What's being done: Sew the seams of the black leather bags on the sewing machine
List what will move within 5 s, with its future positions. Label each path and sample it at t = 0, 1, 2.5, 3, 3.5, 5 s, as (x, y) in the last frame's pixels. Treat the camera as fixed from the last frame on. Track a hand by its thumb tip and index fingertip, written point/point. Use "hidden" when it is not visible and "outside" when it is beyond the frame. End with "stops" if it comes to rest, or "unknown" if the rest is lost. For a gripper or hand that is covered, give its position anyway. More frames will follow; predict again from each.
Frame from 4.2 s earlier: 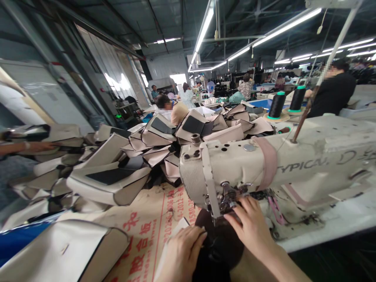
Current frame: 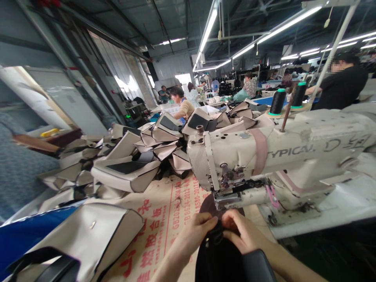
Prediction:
black and cream leather bag: (223, 257) (222, 262) (203, 222) (187, 228) (191, 221) (188, 233)
left hand: (220, 217)/(211, 232) (206, 239)/(216, 238) unknown
right hand: (227, 233)/(222, 228) (222, 234)/(213, 235) (216, 203)/(214, 214) (216, 208)/(212, 212) (215, 205)/(210, 206) (216, 199)/(212, 209)

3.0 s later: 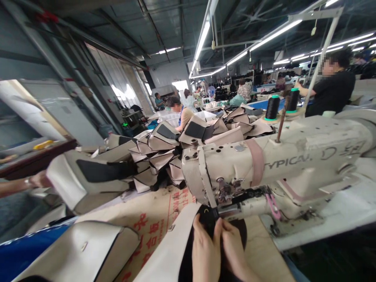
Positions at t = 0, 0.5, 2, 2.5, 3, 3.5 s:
black and cream leather bag: (187, 249) (190, 241) (188, 254) (183, 260) (186, 254) (189, 256)
left hand: (216, 227)/(202, 218) (213, 213)/(207, 212) (208, 208)/(205, 212) stops
right hand: (217, 223)/(213, 228) (215, 220)/(210, 221) (216, 214)/(213, 225) (241, 222)/(237, 226) (334, 217)/(333, 198) (338, 205)/(338, 186)

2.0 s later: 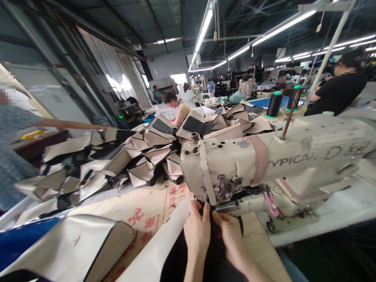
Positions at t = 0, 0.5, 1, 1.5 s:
right hand: (213, 210)/(209, 221) (239, 219)/(234, 223) (330, 215)/(331, 197) (336, 203)/(337, 185)

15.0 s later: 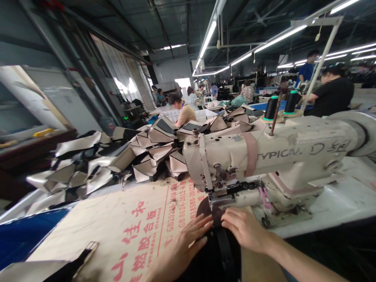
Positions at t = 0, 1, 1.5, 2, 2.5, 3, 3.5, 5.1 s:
black and cream leather bag: (217, 257) (190, 218) (187, 211) (172, 215) (168, 227) (171, 223) (169, 228) (162, 226)
right hand: (223, 224)/(224, 228) (210, 201)/(203, 209) (210, 198)/(202, 206) (210, 201)/(204, 209) (210, 204)/(208, 210) (211, 200)/(206, 209) (210, 200)/(209, 214) (318, 199)/(320, 182)

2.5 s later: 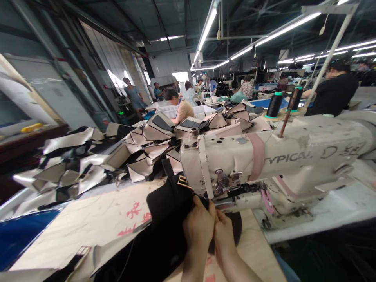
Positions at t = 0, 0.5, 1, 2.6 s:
left hand: (208, 202)/(198, 203) (202, 203)/(203, 215) (202, 201)/(203, 213) (201, 198)/(200, 207)
right hand: (210, 209)/(207, 215) (211, 205)/(206, 214) (211, 206)/(209, 220) (326, 205)/(329, 187)

